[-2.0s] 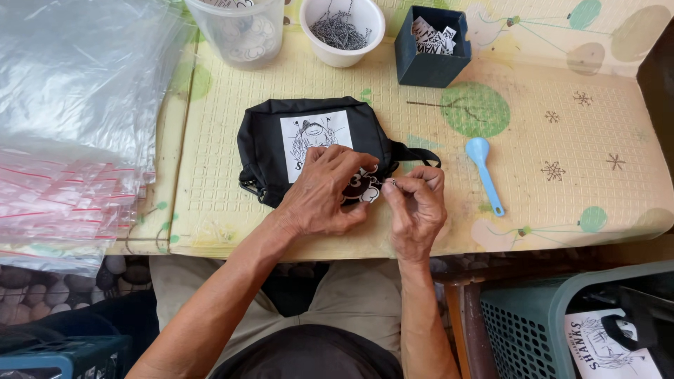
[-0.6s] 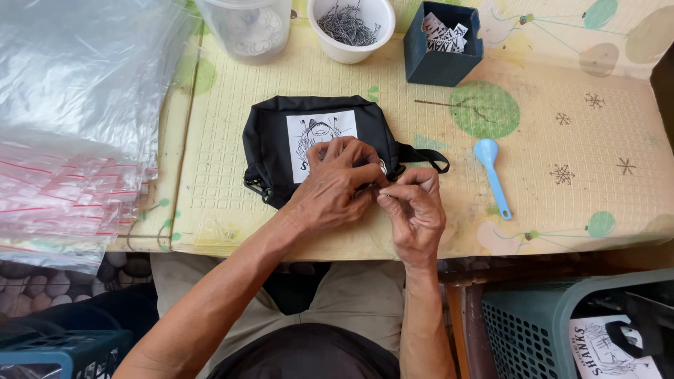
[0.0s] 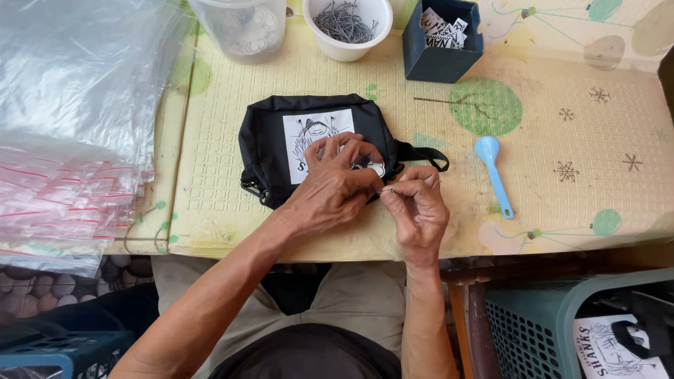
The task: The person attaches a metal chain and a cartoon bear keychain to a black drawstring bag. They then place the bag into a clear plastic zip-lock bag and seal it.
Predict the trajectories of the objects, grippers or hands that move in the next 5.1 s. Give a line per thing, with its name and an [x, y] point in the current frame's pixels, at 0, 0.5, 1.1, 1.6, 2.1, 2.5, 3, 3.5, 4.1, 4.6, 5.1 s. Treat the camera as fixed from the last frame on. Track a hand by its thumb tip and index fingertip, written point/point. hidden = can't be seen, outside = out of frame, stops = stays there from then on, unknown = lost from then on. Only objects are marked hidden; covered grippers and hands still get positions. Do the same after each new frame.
cartoon skull-and-bones keychain with chain: [366, 166] [365, 163] [359, 171] [367, 168] [366, 173] [353, 189] [360, 181] [360, 171] [358, 168] [357, 169] [351, 175]
small white NAWRI label: hidden hidden hidden hidden hidden hidden hidden hidden hidden [444, 14] [339, 109]
left hand: [370, 192]/[375, 193] [369, 192]/[376, 191] [373, 192]/[370, 157] [372, 191]/[368, 168] [368, 195]/[360, 175] [352, 211]/[349, 194] [369, 198]/[361, 183] [376, 197]/[363, 179] [371, 194]/[361, 175] [371, 195]/[360, 175] [375, 194]/[352, 176]
right hand: [385, 189]/[386, 192] [381, 195]/[382, 196] [389, 163]/[394, 165] [384, 154]/[382, 153] [367, 157]/[367, 151] [372, 174]/[372, 171] [361, 161]/[367, 140] [395, 106]/[393, 100] [441, 30]/[432, 22] [460, 10]/[462, 2] [356, 86]/[349, 76]

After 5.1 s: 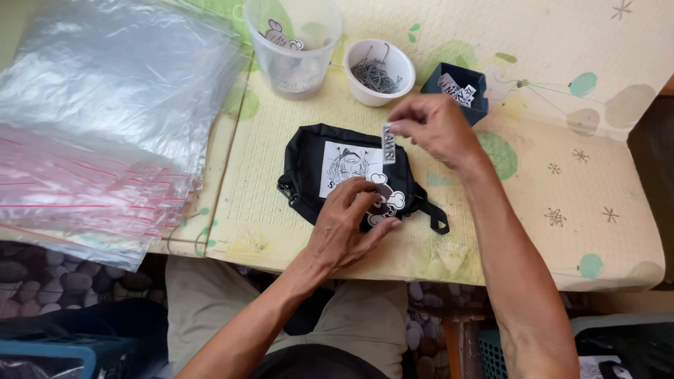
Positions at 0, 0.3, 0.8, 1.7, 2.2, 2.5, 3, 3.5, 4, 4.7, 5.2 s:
black pouch with white printed patch: [350, 177] [347, 180] [345, 177] [348, 178] [350, 176] [351, 178] [349, 179] [348, 179] [364, 186] [428, 207] [451, 228]
cartoon skull-and-bones keychain with chain: [382, 200] [377, 202] [377, 202] [377, 202] [377, 202] [371, 206] [368, 207] [368, 208] [382, 220] [449, 242] [472, 264]
small white NAWRI label: [389, 144] [349, 172] [344, 162] [336, 169] [345, 172] [341, 174] [341, 175] [342, 174] [358, 182] [424, 201] [448, 221]
clear zip-lock bag with red seal: hidden hidden hidden hidden hidden hidden [102, 118] [114, 108] [143, 150] [293, 193] [311, 177]
left hand: [400, 219]/[381, 201] [343, 198]/[345, 193] [320, 194]/[332, 183] [321, 193]/[331, 181] [309, 181]/[309, 163] [317, 177]/[307, 162] [213, 159]/[212, 150] [116, 149]/[135, 152] [196, 158]/[211, 163] [353, 107]/[325, 144] [343, 227]/[334, 226]
right hand: [391, 127]/[386, 119] [343, 154]/[331, 152] [364, 151]/[358, 147] [350, 166]/[355, 170] [393, 178]/[402, 164] [382, 186]/[396, 169] [384, 187]/[395, 171] [384, 188]/[396, 172] [400, 200]/[420, 179] [468, 222]/[491, 216] [499, 247]/[519, 240]

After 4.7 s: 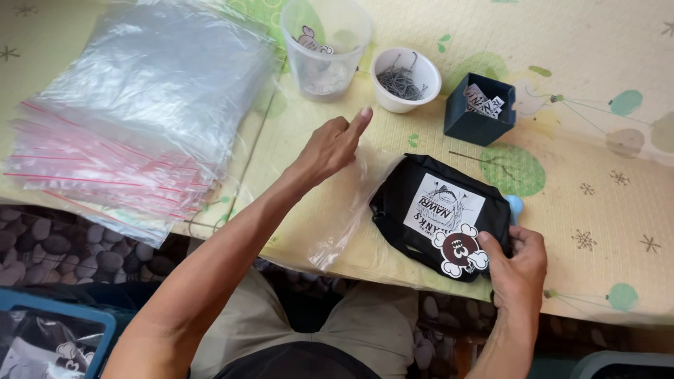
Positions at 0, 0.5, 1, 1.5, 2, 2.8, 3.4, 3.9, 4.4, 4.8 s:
black pouch with white printed patch: [441, 214] [463, 236] [476, 261] [445, 245] [439, 229] [375, 192] [307, 159] [325, 171] [336, 178] [319, 172]
cartoon skull-and-bones keychain with chain: [460, 249] [482, 274] [510, 312] [471, 284] [468, 262] [391, 224] [321, 189] [337, 203] [343, 204] [332, 200]
small white NAWRI label: [438, 207] [461, 229] [477, 255] [438, 235] [428, 221] [359, 180] [315, 153] [327, 164] [338, 178] [322, 169]
clear zip-lock bag with red seal: [305, 184] [325, 172] [331, 179] [327, 176] [328, 180] [338, 176] [319, 171] [341, 182] [341, 191] [333, 187]
left hand: [371, 107]/[342, 142] [354, 226]/[345, 223] [380, 200]/[376, 206] [361, 194]/[366, 192] [369, 210]/[367, 210] [375, 202]/[380, 193] [384, 206]/[386, 204] [443, 223]/[438, 219] [406, 252]/[407, 217] [395, 251]/[401, 207]
right hand: [483, 233]/[509, 229] [514, 261]/[537, 257] [536, 293]/[547, 279] [499, 264]/[516, 252] [485, 234]/[508, 219] [392, 238]/[437, 203] [360, 225]/[381, 193] [405, 243]/[426, 205] [453, 210]/[426, 202] [413, 207]/[437, 183]

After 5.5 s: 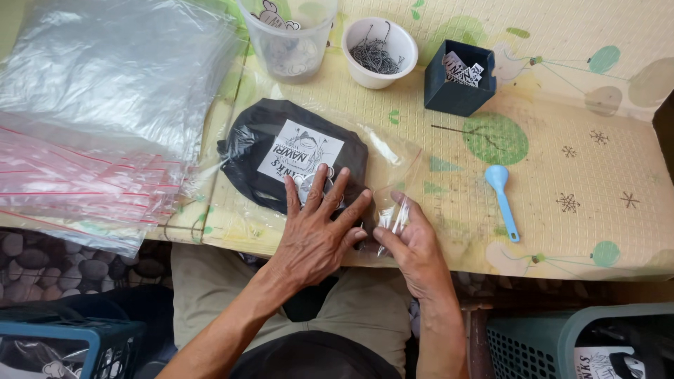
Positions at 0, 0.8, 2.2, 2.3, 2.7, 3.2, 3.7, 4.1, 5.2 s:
cartoon skull-and-bones keychain with chain: [319, 185] [320, 195] [336, 190] [341, 191] [322, 182] stops
left hand: [366, 231]/[370, 193] [379, 248]/[392, 210] [376, 227]/[371, 174] [387, 228]/[383, 181] [407, 179]/[415, 156] [410, 185]/[418, 152] stops
right hand: [379, 229]/[395, 192] [438, 193]/[424, 189] [384, 204]/[380, 189] [397, 201]/[396, 185] [408, 215]/[414, 200] [422, 167]/[427, 156] [427, 140]/[431, 138] [420, 139]/[425, 129] [424, 130]/[430, 122]

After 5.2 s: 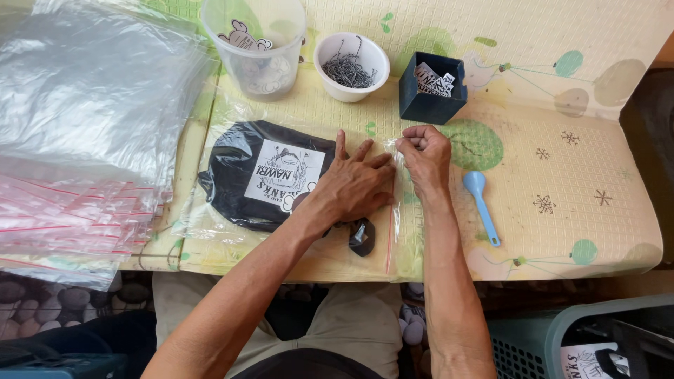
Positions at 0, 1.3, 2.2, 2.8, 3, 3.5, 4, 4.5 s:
left hand: [392, 200]/[395, 169] [391, 202]/[390, 173] [390, 200]/[388, 177] [390, 205]/[388, 182] [391, 207]/[388, 185] [391, 202]/[392, 179] [390, 139]/[389, 119] [396, 142]/[395, 139]

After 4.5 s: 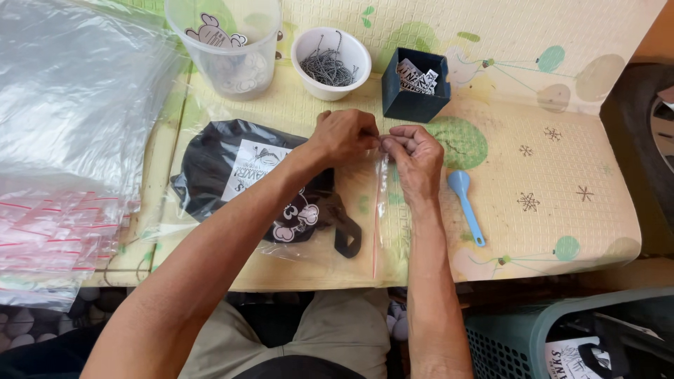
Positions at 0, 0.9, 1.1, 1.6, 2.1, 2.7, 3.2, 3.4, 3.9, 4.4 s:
left hand: [377, 141]/[377, 138] [370, 142]/[366, 117] [358, 206]/[359, 191] [361, 300]/[350, 294] [363, 279]/[364, 273] [362, 278]/[361, 278] stops
right hand: [385, 141]/[390, 130] [379, 145]/[386, 136] [373, 151]/[382, 144] [374, 263]/[385, 228] [379, 265]/[384, 242] [372, 266]/[388, 255] [371, 273]/[387, 262] [372, 273]/[384, 265] [374, 265]/[390, 259] [372, 261]/[388, 257]

